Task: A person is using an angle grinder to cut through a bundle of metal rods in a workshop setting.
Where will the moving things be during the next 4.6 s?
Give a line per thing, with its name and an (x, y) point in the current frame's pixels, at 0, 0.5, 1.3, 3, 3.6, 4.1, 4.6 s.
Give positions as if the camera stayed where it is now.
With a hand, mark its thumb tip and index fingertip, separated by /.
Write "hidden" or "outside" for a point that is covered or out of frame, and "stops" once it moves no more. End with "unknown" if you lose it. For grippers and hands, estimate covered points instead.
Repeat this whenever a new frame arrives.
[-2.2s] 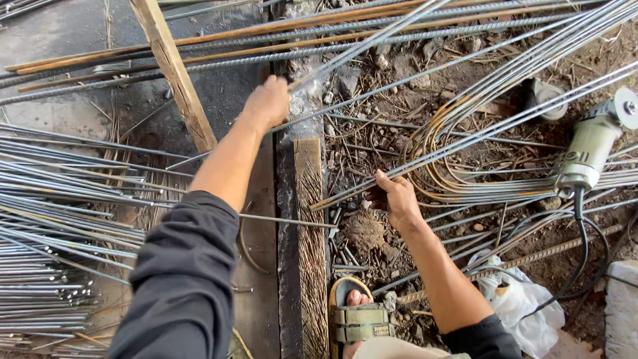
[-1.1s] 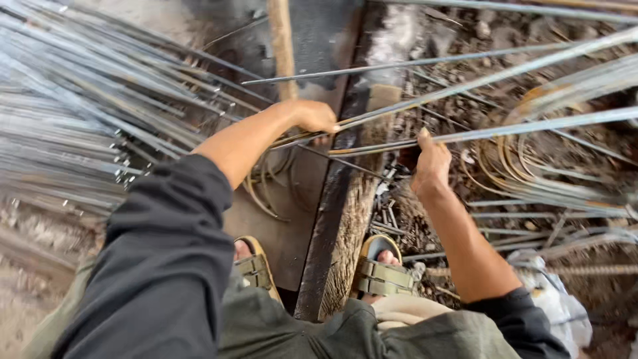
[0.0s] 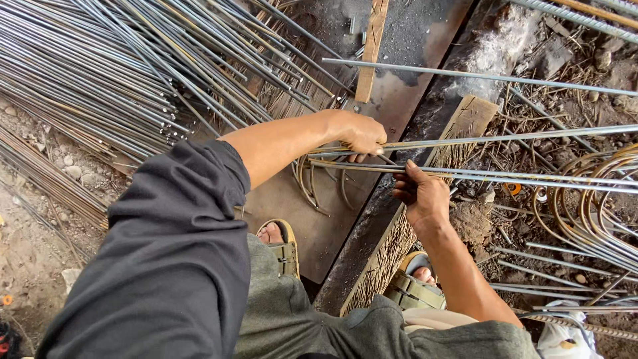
bundle of thin steel rods: (474, 175) (516, 177) (520, 176) (377, 99) (390, 132) (360, 107) (379, 127)
left hand: (383, 162)/(372, 163) (377, 179)/(375, 169) (414, 192)/(389, 188) unknown
right hand: (409, 165)/(405, 176) (409, 172)/(409, 184) (603, 161)/(618, 178) (367, 113)/(386, 116) (567, 132)/(564, 127) (427, 118)/(429, 131) (327, 126)/(328, 128)

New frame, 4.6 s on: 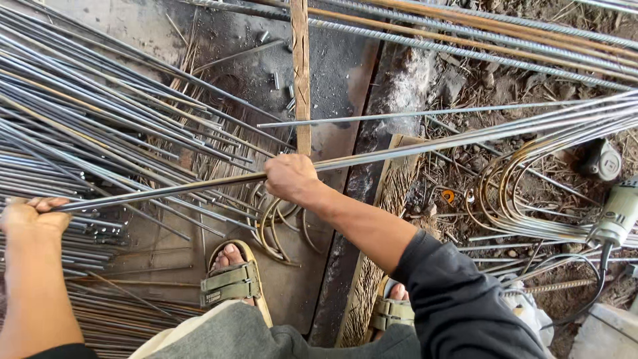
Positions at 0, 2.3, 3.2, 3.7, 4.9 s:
bundle of thin steel rods: (324, 166) (335, 163) (385, 158) (355, 163) (305, 103)
tape measure with yellow blade: (602, 161) (602, 161) (602, 161) (596, 162) (458, 239)
left hand: (18, 196)/(22, 199) (6, 176)/(3, 193) (86, 171)/(80, 199) (225, 185)/(189, 172) (482, 255)/(444, 232)
right hand: (278, 184)/(279, 185) (491, 131)/(494, 132) (517, 136)/(492, 156) (574, 174)/(621, 163) (457, 275)/(472, 221)

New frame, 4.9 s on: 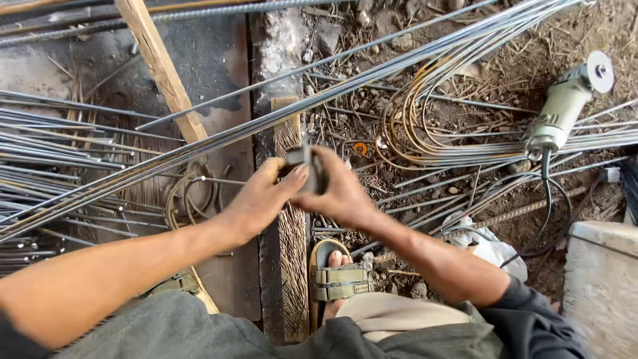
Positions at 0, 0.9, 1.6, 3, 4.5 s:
tape measure with yellow blade: (305, 171) (168, 229) (127, 229) (28, 276) (324, 96)
left hand: (300, 175)/(293, 169) outside outside outside (84, 166)/(83, 162)
right hand: (296, 204)/(314, 148) (178, 263)/(149, 215) (171, 234)/(163, 211) outside (323, 118)/(300, 89)

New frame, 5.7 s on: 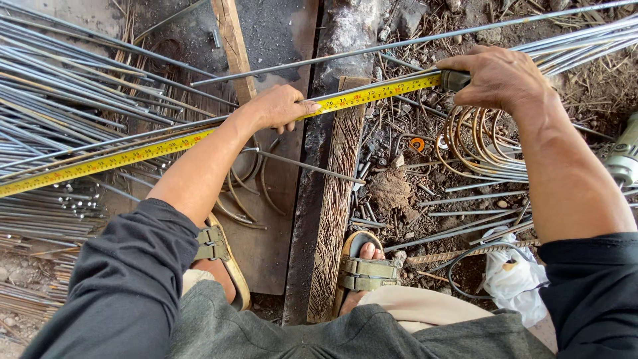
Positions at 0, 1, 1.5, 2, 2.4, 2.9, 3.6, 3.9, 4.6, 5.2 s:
bundle of thin steel rods: (319, 99) (352, 87) (349, 88) (351, 94) (359, 91) (362, 91) (360, 86) (365, 89) (334, 103) (218, 124)
tape measure with yellow blade: (456, 79) (461, 72) (473, 78) (398, 128) (387, 125) (387, 127) (387, 122) (389, 123) (405, 123) (417, 122)
board with handwritten numbers: (543, 334) (543, 334) (543, 334) (543, 334) (531, 354) outside outside (597, 296) stops
left hand: (319, 111)/(303, 122) (323, 108)/(300, 124) (321, 109)/(298, 124) (317, 111)/(293, 127) (318, 113)/(292, 127) (319, 113)/(293, 127) (316, 111)/(290, 125) (320, 110)/(293, 125) (326, 115)/(309, 124) (321, 109)/(302, 121)
right hand: (457, 104)/(436, 68) (446, 92)/(452, 82) (451, 118)/(464, 73) (591, 310)/(594, 322) outside outside outside (478, 211)/(490, 187) (396, 148)/(394, 114) (382, 110)/(394, 109)

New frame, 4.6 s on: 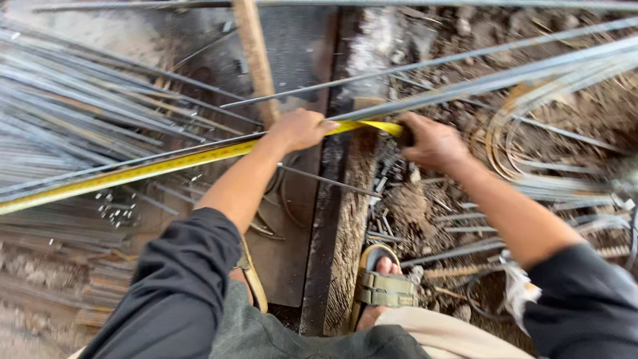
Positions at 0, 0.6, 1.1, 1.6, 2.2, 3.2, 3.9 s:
bundle of thin steel rods: (344, 117) (239, 137) (238, 137) (216, 143) (213, 147) (245, 135) (287, 130)
tape measure with yellow blade: (411, 135) (421, 133) (410, 137) (418, 139) (395, 139) (397, 135) (459, 121)
left hand: (336, 127)/(321, 136) (331, 122)/(314, 133) (331, 121)/(317, 130) (291, 131)/(281, 120) (102, 204)/(90, 170) (198, 166)/(191, 159) (230, 163)/(220, 163)
right hand: (403, 159)/(401, 126) (388, 122)/(400, 122) (375, 115)/(385, 96) (378, 111)/(395, 108) (393, 111)/(404, 107) (374, 107)/(392, 110) (431, 96)/(442, 102)

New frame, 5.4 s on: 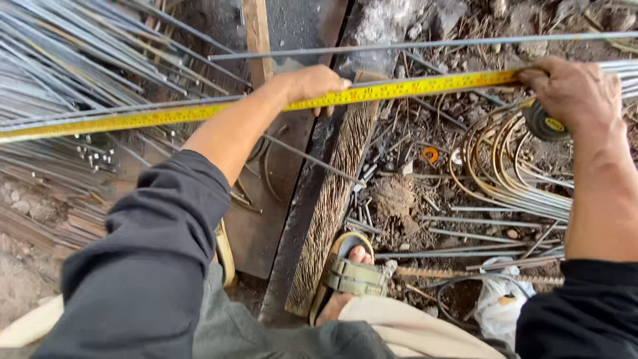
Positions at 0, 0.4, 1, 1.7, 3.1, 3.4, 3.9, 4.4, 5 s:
bundle of thin steel rods: (329, 90) (323, 102) (329, 100) (335, 102) (330, 101) (329, 105) (297, 120) stops
tape measure with yellow blade: (546, 120) (537, 132) (395, 297) (339, 290) (394, 298) stops
angle grinder: hidden hidden outside outside (636, 247) (574, 235) (387, 172) (328, 136) (327, 137)
left hand: (346, 98)/(346, 106) (350, 105)/(339, 109) (347, 104)/(332, 114) (350, 104)/(336, 113) (349, 108)/(342, 112) (349, 106)/(337, 113) (340, 121)/(318, 99) (323, 206)/(339, 204) (303, 131)/(307, 131)
right hand: (518, 82)/(525, 82) (514, 86)/(528, 81) (382, 315)/(389, 296) (321, 303)/(314, 279) outside (541, 267)/(547, 206) (365, 211)/(402, 160) (305, 183)/(355, 141) (311, 180)/(349, 140)

